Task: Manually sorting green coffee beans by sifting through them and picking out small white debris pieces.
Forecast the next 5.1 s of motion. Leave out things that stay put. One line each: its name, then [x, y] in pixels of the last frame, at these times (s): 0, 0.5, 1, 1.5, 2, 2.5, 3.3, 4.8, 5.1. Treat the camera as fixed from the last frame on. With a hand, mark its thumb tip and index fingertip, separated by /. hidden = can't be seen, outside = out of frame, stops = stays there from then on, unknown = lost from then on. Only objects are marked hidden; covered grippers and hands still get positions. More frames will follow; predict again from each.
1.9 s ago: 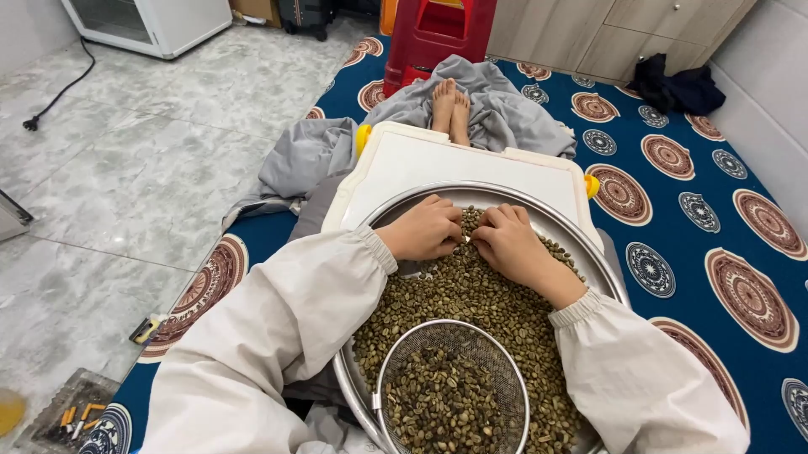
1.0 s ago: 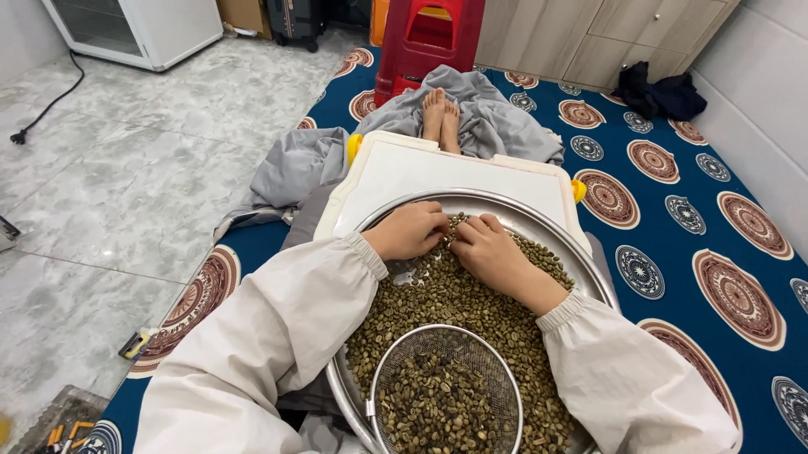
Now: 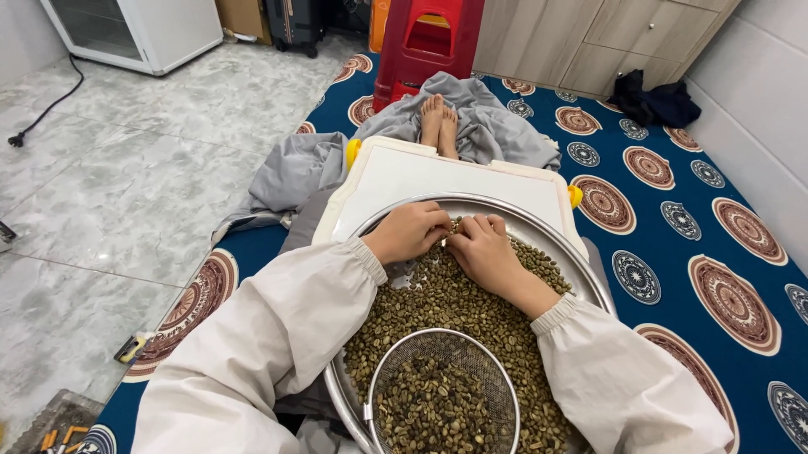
left hand: [444, 232]/[443, 229] [437, 245]/[437, 246] [443, 240]/[444, 235] [431, 205]/[435, 209] [424, 212]/[428, 223] [435, 227]/[429, 230] [427, 230]/[426, 228] [434, 232]/[434, 230] [427, 213]/[426, 217]
right hand: [449, 246]/[452, 241] [456, 250]/[458, 243] [463, 231]/[461, 230] [472, 226]/[466, 222] [450, 248]/[444, 245] [460, 248]/[457, 244] [449, 236]/[448, 232] [478, 214]/[470, 209] [451, 258]/[444, 253]

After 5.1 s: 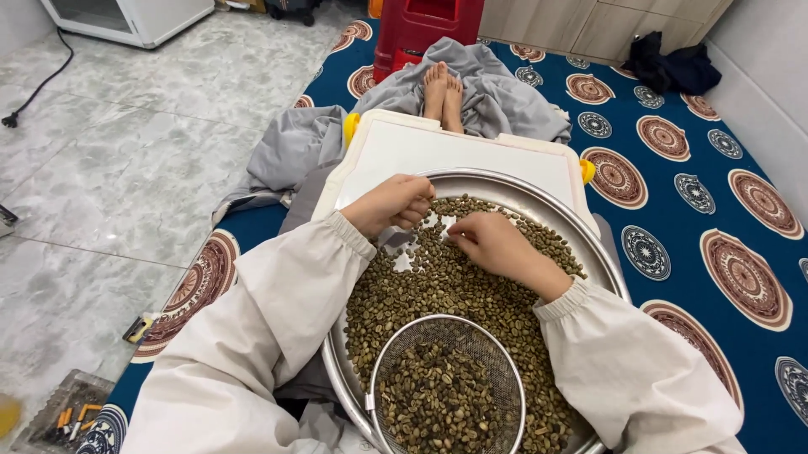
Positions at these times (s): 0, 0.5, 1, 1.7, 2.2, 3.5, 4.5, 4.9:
left hand: [430, 194]/[429, 198] [430, 220]/[425, 236] [424, 215]/[425, 228] [419, 231]/[421, 231] [424, 199]/[417, 199] [426, 255]/[427, 253] [416, 213]/[416, 221] [419, 228]/[420, 228]
right hand: [454, 241]/[447, 235] [455, 240]/[450, 236] [448, 239]/[443, 230] [464, 223]/[451, 226] [437, 245]/[431, 241] [472, 220]/[465, 218] [451, 238]/[447, 235] [465, 215]/[461, 222]

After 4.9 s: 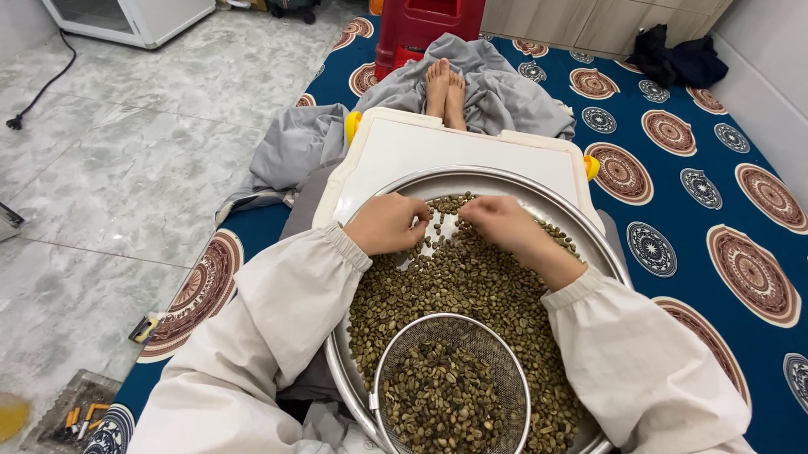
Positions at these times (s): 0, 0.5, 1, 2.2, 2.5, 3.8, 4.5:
small bunch of green coffee beans: hidden hidden hidden [428, 194] [431, 175] hidden [435, 198]
left hand: [419, 224]/[420, 224] [401, 230]/[400, 236] [407, 203]/[409, 215] [437, 170]/[437, 194] [438, 146]/[446, 162] [450, 215]/[452, 211] [442, 185]/[443, 195]
right hand: [465, 210]/[461, 217] [489, 200]/[473, 197] [451, 219]/[443, 211] [438, 191]/[432, 191] [469, 184]/[463, 182] [505, 198]/[487, 202] [488, 217]/[484, 216]

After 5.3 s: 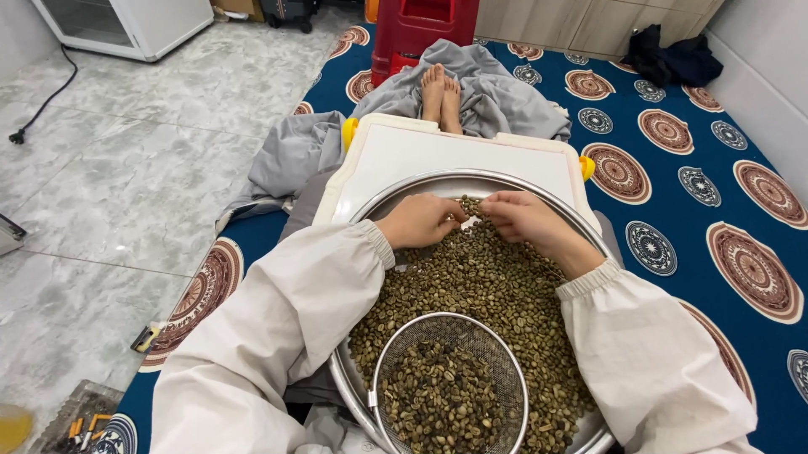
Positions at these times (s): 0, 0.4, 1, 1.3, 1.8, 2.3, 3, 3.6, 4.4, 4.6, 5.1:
left hand: [452, 222]/[459, 222] [451, 227]/[453, 226] [451, 231]/[456, 231] [450, 236]/[457, 236] [464, 229]/[463, 229] [456, 229]/[454, 225] [441, 179]/[440, 183] [448, 224]/[449, 221] [444, 224]/[447, 217] [445, 223]/[448, 216] [447, 229]/[446, 225]
right hand: [485, 206]/[482, 212] [496, 200]/[486, 206] [479, 228]/[476, 228] [509, 202]/[504, 200] [485, 232]/[479, 228] [488, 228]/[481, 222] [507, 199]/[503, 202] [484, 214]/[469, 209] [483, 216]/[468, 209] [483, 214]/[469, 207] [471, 228]/[466, 222]

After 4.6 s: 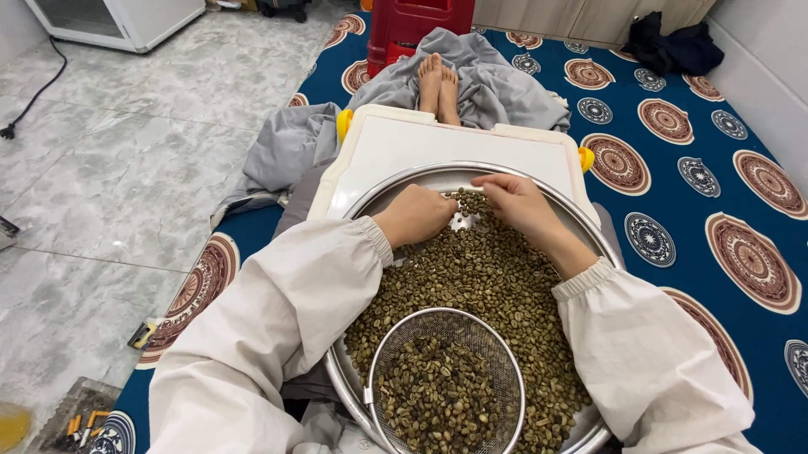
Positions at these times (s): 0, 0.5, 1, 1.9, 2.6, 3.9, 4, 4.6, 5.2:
left hand: [445, 215]/[447, 207] [446, 221]/[445, 216] [440, 190]/[444, 196] [441, 215]/[439, 224] [436, 219]/[442, 224] [454, 213]/[442, 206] [446, 198]/[443, 196] [429, 192]/[427, 196] [435, 210]/[441, 210]
right hand: [483, 205]/[468, 198] [471, 220]/[466, 213] [470, 206]/[468, 204] [467, 232]/[464, 228] [468, 231]/[461, 227] [473, 234]/[471, 231] [474, 229]/[470, 226] [494, 186]/[497, 193] [453, 227]/[447, 221]

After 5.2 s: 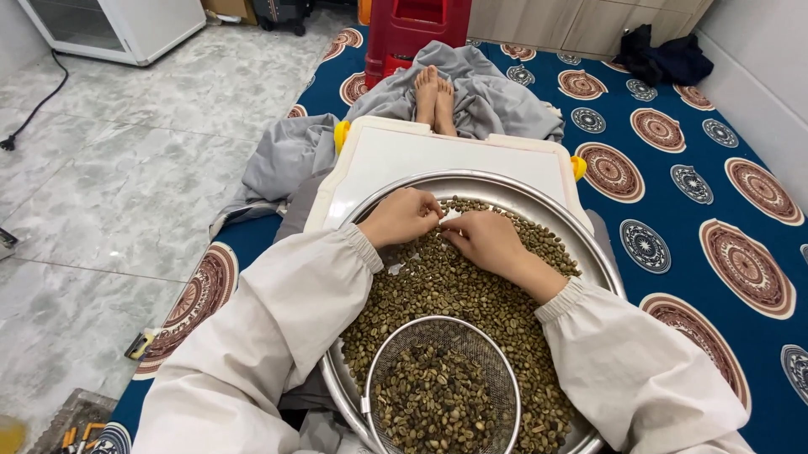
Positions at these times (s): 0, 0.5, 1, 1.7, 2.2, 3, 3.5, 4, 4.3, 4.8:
left hand: [432, 219]/[438, 218] [435, 236]/[439, 234] [436, 208]/[434, 211] [436, 250]/[437, 249] [442, 255]/[447, 254] [432, 218]/[433, 226] [434, 253]/[445, 257] [442, 238]/[445, 236] [426, 212]/[421, 217] [429, 219]/[429, 235]
right hand: [450, 235]/[444, 229] [491, 208]/[480, 207] [469, 240]/[462, 238] [459, 255]/[456, 248] [485, 213]/[483, 223] [464, 252]/[463, 248] [481, 219]/[475, 229] [468, 247]/[467, 243] [495, 201]/[484, 206] [455, 243]/[442, 238]

